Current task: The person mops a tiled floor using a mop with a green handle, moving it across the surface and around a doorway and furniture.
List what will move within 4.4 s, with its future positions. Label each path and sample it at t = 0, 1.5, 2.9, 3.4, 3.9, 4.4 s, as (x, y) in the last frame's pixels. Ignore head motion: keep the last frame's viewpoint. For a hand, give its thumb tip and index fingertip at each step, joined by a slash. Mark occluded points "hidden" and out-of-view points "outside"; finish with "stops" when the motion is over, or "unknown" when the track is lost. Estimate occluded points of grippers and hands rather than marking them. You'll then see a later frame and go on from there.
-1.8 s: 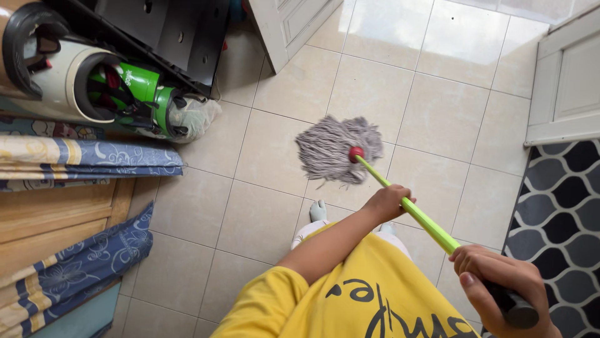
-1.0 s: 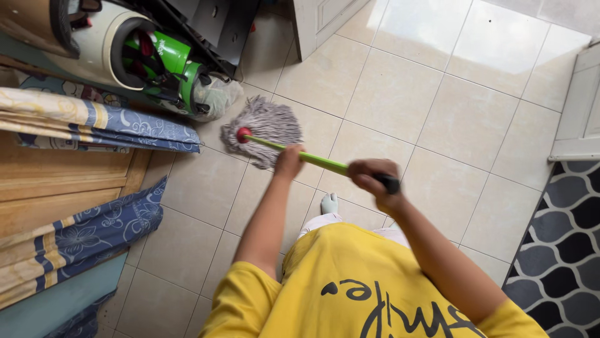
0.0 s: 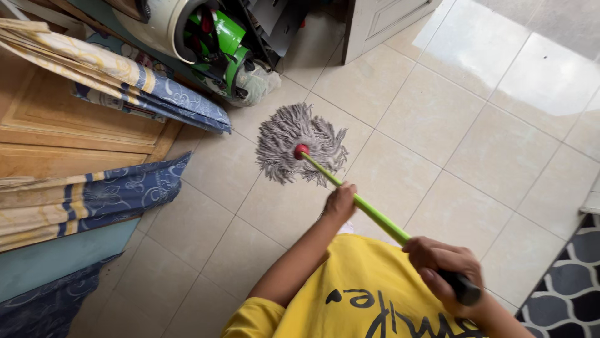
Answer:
string mop with green handle: (322, 170) (391, 227) (415, 265) (538, 329) (476, 296) (458, 298)
left hand: (355, 195)/(353, 194) (418, 250)/(413, 247) (409, 275)/(412, 277) (494, 333)/(491, 330) (451, 323)/(452, 320) (437, 305)/(444, 306)
right hand: (420, 266)/(425, 274) outside outside outside outside outside

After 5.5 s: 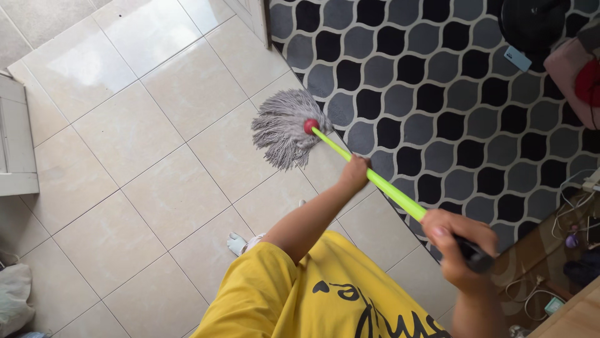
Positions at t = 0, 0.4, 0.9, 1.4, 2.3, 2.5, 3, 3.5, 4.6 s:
string mop with green handle: (333, 146) (364, 182) (265, 222) (186, 305) (241, 269) (203, 299) outside (217, 294) outside
left hand: (369, 171)/(367, 171) (401, 209)/(396, 208) (322, 225)/(320, 224) (248, 268)/(251, 268) (313, 243)/(310, 242) (268, 257)/(268, 255) (199, 281)/(202, 279) (280, 246)/(280, 246) outside
right hand: (438, 227)/(436, 238) (472, 281)/(476, 295) (411, 292)/(417, 292) (281, 337)/(295, 332) outside outside outside outside outside

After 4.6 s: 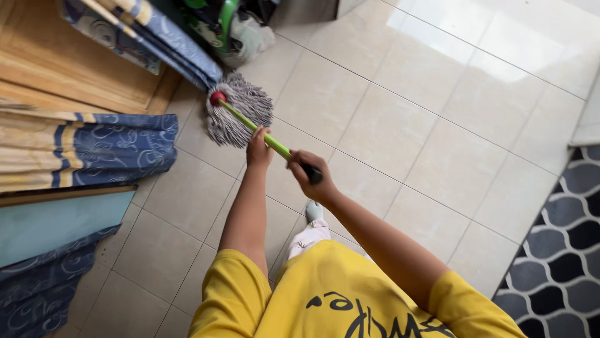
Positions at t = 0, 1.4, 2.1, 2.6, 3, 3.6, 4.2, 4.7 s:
string mop with green handle: (240, 116) (219, 121) (247, 153) (351, 246) (294, 223) (174, 161) (271, 215) (372, 274)
left hand: (268, 139)/(269, 132) (263, 143)/(261, 144) (290, 174)/(288, 177) (396, 266)/(386, 265) (329, 229)/(327, 231) (209, 169)/(212, 168) (311, 248)/(313, 252) (380, 307)/(372, 303)
right hand: (293, 166)/(294, 169) (285, 167)/(283, 169) (321, 234)/(318, 235) outside outside (212, 214)/(213, 215) outside outside

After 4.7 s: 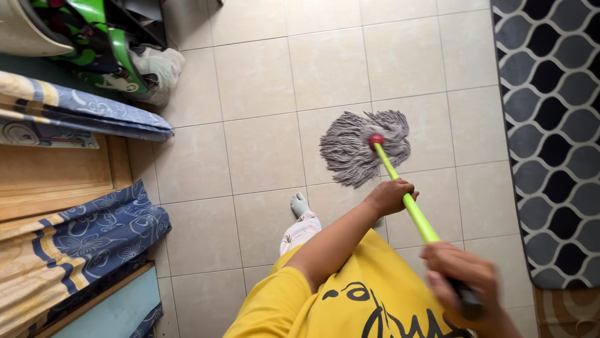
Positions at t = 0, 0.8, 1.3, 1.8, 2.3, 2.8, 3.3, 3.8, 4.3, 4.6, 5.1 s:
string mop with green handle: (386, 161) (308, 172) (451, 132) (479, 148) (376, 178) (489, 148) (540, 133) (456, 148) (535, 130) (591, 93) outside
left hand: (416, 193)/(408, 196) (327, 181)/(329, 178) (448, 162)/(452, 159) (475, 187)/(470, 184) (385, 201)/(384, 200) (482, 196)/(488, 190) (520, 185)/(522, 181) (439, 186)/(439, 184) (503, 171)/(511, 166) (543, 142)/(550, 139) (565, 148)/(575, 145)
right hand: (437, 271)/(442, 279) (430, 218)/(435, 223) (570, 232)/(574, 241) outside (539, 243)/(539, 247) outside outside outside outside outside outside

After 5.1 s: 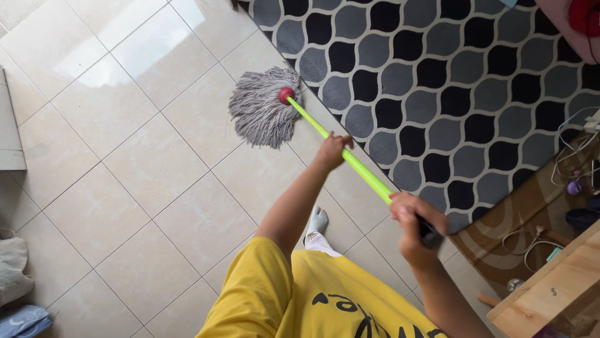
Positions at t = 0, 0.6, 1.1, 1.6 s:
string mop with green handle: (309, 117) (374, 176) (311, 210) (245, 305)
left hand: (346, 153)/(351, 147) (413, 211)/(413, 206) (365, 224)/(363, 224) (297, 273)/(297, 275)
right hand: (406, 207)/(398, 218) (495, 288)/(491, 308) (464, 319)/(467, 333) outside

